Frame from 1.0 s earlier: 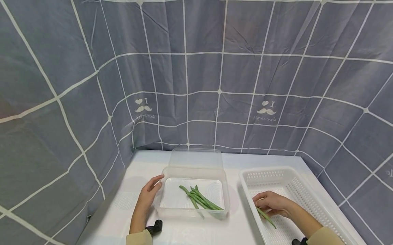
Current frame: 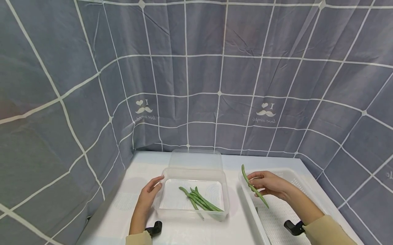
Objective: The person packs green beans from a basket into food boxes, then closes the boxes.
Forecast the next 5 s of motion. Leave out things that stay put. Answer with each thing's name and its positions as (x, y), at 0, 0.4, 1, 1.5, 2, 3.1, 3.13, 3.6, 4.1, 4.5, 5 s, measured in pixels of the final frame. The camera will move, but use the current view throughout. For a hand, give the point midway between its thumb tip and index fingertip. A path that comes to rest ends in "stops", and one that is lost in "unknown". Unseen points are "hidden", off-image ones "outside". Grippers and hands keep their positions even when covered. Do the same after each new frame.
green bean: (253, 188) (232, 178) (207, 184) (204, 196) (203, 198) hidden hidden hidden hidden hidden hidden
right hand: (245, 183) (224, 174) (201, 179) (200, 194) (200, 198) (226, 174) (229, 174) (256, 187) (261, 211) (259, 214) (254, 216)

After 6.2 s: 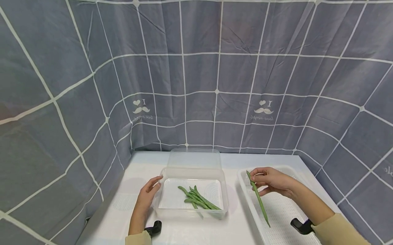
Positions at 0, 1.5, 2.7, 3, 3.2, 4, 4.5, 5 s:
green bean: (259, 199) (205, 195) hidden hidden hidden hidden hidden hidden
left hand: (159, 181) (159, 181) (158, 175) (160, 158) (168, 149) (178, 160) (175, 158) (175, 156)
right hand: (247, 181) (199, 187) (197, 170) (206, 158) (213, 155) (216, 162) stops

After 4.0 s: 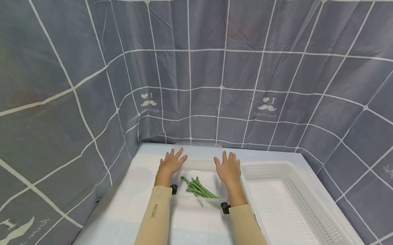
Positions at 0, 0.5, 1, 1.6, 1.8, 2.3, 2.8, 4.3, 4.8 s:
translucent plastic box lid: (198, 153) (198, 153) (198, 153) (198, 152) (198, 152) (201, 140) (201, 134) (195, 173) (194, 175)
left hand: (182, 152) (179, 150) (179, 148) (175, 148) (172, 147) (171, 139) (168, 136) (171, 163) (171, 166)
right hand: (218, 155) (219, 156) (219, 157) (223, 155) (224, 153) (227, 150) (230, 142) (218, 161) (217, 166)

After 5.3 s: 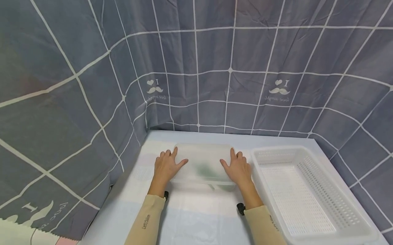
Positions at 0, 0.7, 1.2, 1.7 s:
left hand: (180, 154) (186, 137) (188, 140) (187, 141)
right hand: (225, 154) (221, 138) (218, 141) (218, 143)

